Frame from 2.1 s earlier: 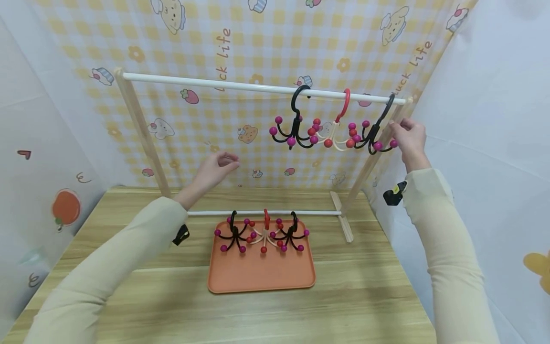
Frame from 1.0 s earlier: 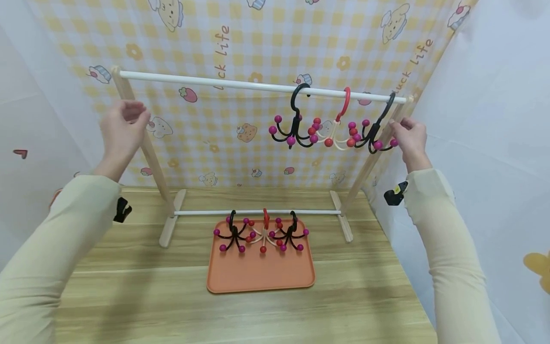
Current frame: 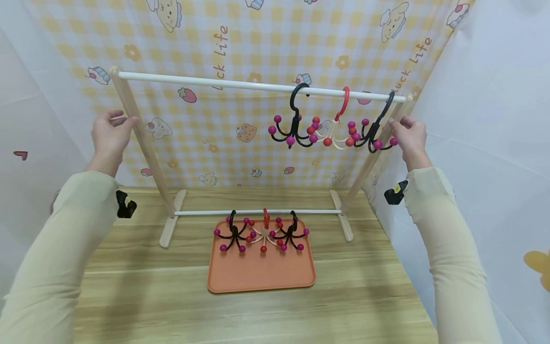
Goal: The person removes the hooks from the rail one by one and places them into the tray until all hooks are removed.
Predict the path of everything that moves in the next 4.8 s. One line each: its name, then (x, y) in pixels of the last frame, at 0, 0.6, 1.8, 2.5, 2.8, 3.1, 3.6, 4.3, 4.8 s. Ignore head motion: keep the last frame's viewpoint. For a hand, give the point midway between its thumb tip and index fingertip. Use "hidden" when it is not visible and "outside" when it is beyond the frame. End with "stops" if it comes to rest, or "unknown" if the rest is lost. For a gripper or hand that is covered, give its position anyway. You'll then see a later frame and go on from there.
right hand: (390, 116) (392, 115) (385, 93) (312, 113) (298, 111) (291, 106) (285, 100) (291, 88) (290, 96)

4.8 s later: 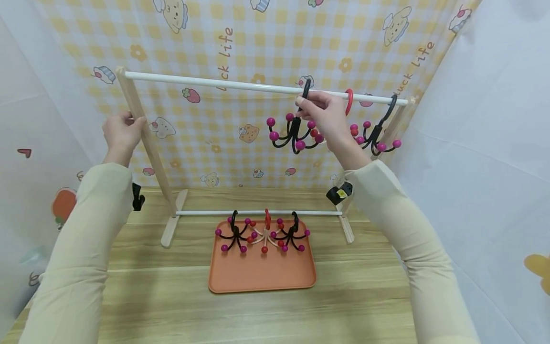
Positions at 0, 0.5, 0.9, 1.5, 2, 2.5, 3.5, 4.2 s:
black multi-prong hook with magenta balls: (295, 130) (281, 160) (266, 192) (252, 221) (238, 242) (234, 258) (232, 266) (232, 263)
right hand: (295, 97) (280, 132) (263, 164) (247, 201) (233, 227) (225, 247) (222, 259) (246, 231)

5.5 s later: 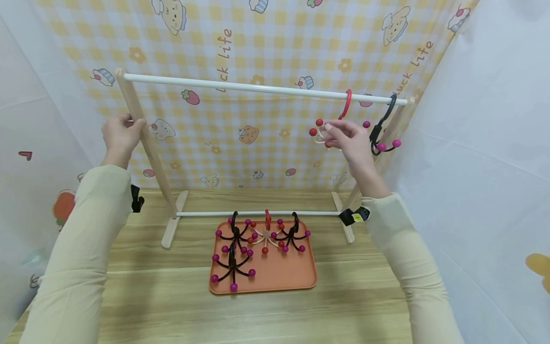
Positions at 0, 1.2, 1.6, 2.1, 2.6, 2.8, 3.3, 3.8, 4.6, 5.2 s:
cream and red multi-prong hook: (332, 133) (333, 131) (333, 132) (333, 125) (326, 138) (319, 152) (302, 178) (290, 205) (276, 237) (270, 257)
right hand: (324, 124) (341, 102) (341, 102) (344, 94) (333, 106) (325, 120) (307, 152) (293, 179) (275, 220) (268, 245)

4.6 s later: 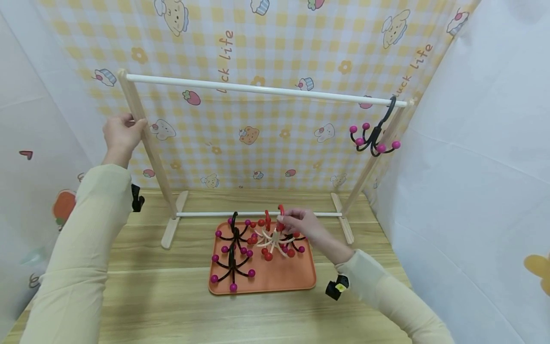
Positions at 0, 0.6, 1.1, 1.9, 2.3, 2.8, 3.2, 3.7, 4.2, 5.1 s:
cream and red multi-prong hook: (276, 237) (270, 257) (268, 263) stops
right hand: (276, 220) (268, 245) (266, 252) (271, 244) (283, 214) (301, 179) (322, 156) (360, 131) (389, 118) (380, 111)

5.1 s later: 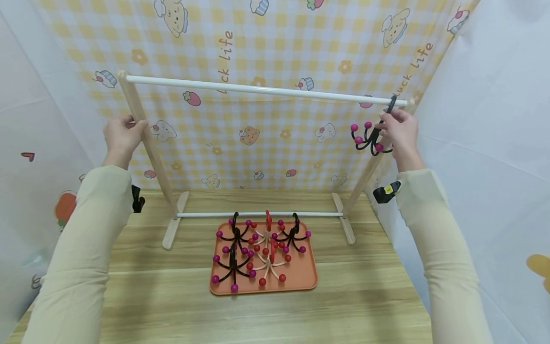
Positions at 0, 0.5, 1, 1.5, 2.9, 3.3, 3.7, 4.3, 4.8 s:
black multi-prong hook with magenta balls: (375, 136) (374, 137) (371, 133) (357, 156) (328, 218) (323, 230) (315, 248) (301, 260) (299, 263)
right hand: (381, 111) (383, 107) (384, 102) (367, 127) (331, 197) (327, 212) (319, 231) (303, 246) (299, 253)

